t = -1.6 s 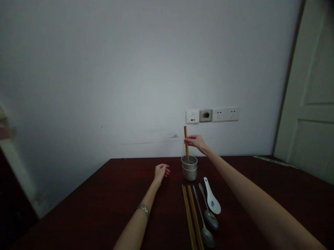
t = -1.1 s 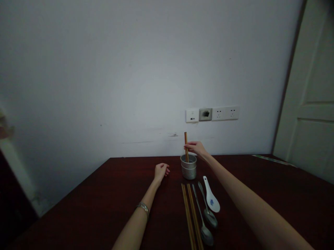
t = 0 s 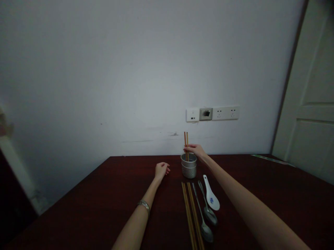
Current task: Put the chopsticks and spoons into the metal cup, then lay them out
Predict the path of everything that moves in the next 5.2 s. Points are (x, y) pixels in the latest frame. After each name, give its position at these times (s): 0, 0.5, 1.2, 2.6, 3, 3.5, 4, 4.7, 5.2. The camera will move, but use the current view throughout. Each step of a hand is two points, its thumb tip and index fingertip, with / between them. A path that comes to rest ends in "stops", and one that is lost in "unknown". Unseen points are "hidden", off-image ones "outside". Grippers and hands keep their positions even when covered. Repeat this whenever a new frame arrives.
pair of wooden chopsticks: (188, 215) (188, 215) (188, 215) (186, 220) (185, 220) (184, 197) (201, 181) (206, 188) (206, 189)
left hand: (167, 165)/(169, 167) (167, 165)/(170, 167) (167, 165)/(170, 167) (190, 195)/(183, 193) (190, 195)/(184, 191) (187, 170)/(183, 173) (205, 158)/(201, 161) (209, 154)/(209, 154) (214, 157)/(210, 159)
right hand: (184, 149)/(184, 147) (200, 152)/(199, 152) (221, 181)/(218, 176) (221, 181)/(218, 176) (221, 181)/(218, 176) (218, 170)/(213, 167) (203, 175)/(199, 175) (212, 179)/(199, 177) (213, 177)/(200, 176)

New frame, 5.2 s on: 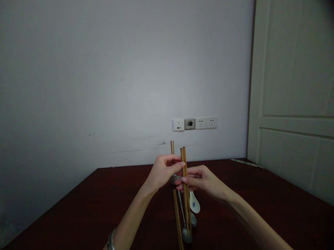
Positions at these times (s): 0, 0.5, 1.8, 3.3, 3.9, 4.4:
pair of wooden chopsticks: (186, 193) (186, 193) (186, 195) (184, 190) (184, 191) (176, 187)
left hand: (186, 163)/(184, 165) (187, 165)/(182, 165) (190, 167)/(184, 166) (189, 164)/(189, 161) (190, 165)/(191, 162) (179, 158)/(177, 159)
right hand: (184, 180)/(176, 180) (184, 181)/(177, 183) (184, 184)/(178, 188) (187, 155)/(183, 148) (186, 157)/(182, 155) (181, 177)/(176, 175)

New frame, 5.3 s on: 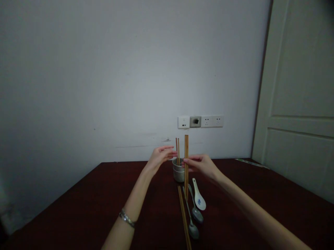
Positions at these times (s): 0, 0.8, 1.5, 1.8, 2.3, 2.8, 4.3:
pair of wooden chopsticks: (186, 168) (183, 147) (181, 152) (180, 152) (181, 152) stops
pair of wooden chopsticks: (184, 217) (184, 217) (184, 217) (184, 217) (184, 217) (184, 217) (185, 225)
left hand: (173, 150)/(174, 149) (157, 168)/(158, 169) (156, 168)/(158, 170) (156, 169)/(158, 170) (157, 170)/(158, 170) (158, 170)/(158, 170) (184, 199)/(181, 197)
right hand: (185, 159)/(182, 162) (182, 144)/(182, 145) (180, 153)/(179, 154) (179, 154)/(179, 155) (180, 155)/(179, 156) (188, 157)/(187, 158) (209, 185)/(208, 181)

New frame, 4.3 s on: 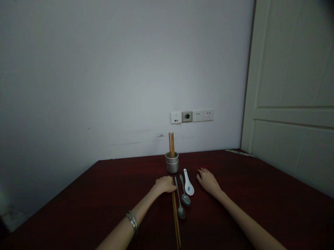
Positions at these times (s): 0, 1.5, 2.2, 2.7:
pair of wooden chopsticks: (175, 210) (177, 183) (175, 183) (178, 177)
left hand: (175, 188)/(172, 186) (178, 157)/(174, 161) stops
right hand: (198, 174)/(198, 171) (184, 163)/(179, 165) (176, 170)/(171, 171) (175, 168)/(172, 173)

